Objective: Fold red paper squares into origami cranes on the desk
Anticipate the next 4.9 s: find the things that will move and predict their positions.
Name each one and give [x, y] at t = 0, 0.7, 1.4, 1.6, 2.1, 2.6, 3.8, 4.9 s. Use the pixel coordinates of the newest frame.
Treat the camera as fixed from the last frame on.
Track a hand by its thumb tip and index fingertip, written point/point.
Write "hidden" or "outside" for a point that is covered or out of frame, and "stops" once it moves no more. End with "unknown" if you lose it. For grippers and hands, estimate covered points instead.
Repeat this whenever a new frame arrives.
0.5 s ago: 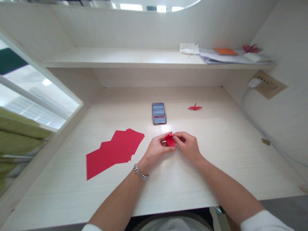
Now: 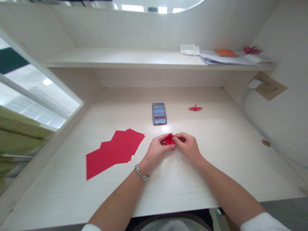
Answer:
partly folded red paper: [169, 140] [171, 142] [173, 147] [171, 143] [171, 144] [172, 143] [175, 144] [172, 143]
left hand: [177, 146]/[176, 138] [173, 138]/[175, 143] [176, 145]/[176, 149] [174, 141]/[174, 145] [173, 141]/[173, 137] [175, 143]/[173, 134] [173, 141]/[174, 138] [171, 138]/[171, 138]

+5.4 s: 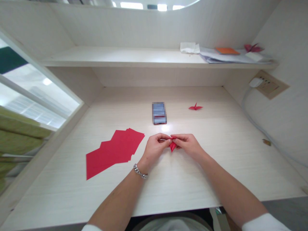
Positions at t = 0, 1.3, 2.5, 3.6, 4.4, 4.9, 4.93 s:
partly folded red paper: [173, 144] [174, 140] [176, 138] [176, 139] [174, 142] [174, 144] [174, 144]
left hand: [172, 140]/[171, 139] [177, 144]/[176, 137] [178, 148]/[174, 134] [176, 142]/[176, 138] [175, 140]/[173, 136] stops
right hand: [173, 140]/[170, 137] [175, 138]/[172, 136] [176, 137]/[175, 133] [177, 137]/[175, 133] [174, 139]/[174, 136] [174, 141]/[171, 139] [174, 141]/[171, 140]

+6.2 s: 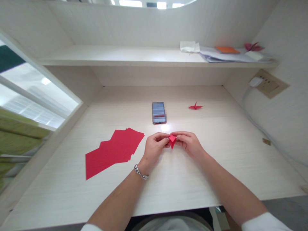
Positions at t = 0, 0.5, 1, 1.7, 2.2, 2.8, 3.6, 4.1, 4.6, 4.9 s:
partly folded red paper: [172, 141] [174, 142] [174, 138] [176, 136] [177, 139] [175, 142] [172, 141] [174, 138] [169, 133] [170, 133]
left hand: [171, 139]/[171, 136] [174, 140]/[171, 136] [177, 142]/[173, 139] [177, 142]/[175, 139] [177, 144]/[175, 143] [174, 142]/[173, 144] [172, 138]/[171, 138] [171, 138]/[170, 141] [172, 138]/[169, 135] [171, 138]/[171, 136]
right hand: [176, 136]/[173, 135] [175, 139]/[176, 137] [175, 137]/[178, 135] [177, 134]/[180, 134] [174, 138]/[175, 138] [174, 138]/[174, 140] [171, 142]/[173, 142] [176, 135]/[177, 137] [173, 141]/[172, 137] [172, 143]/[172, 138]

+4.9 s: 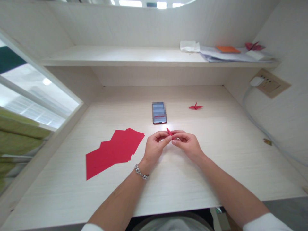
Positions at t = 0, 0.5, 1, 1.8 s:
partly folded red paper: [170, 133] [171, 135] [173, 139] [171, 142]

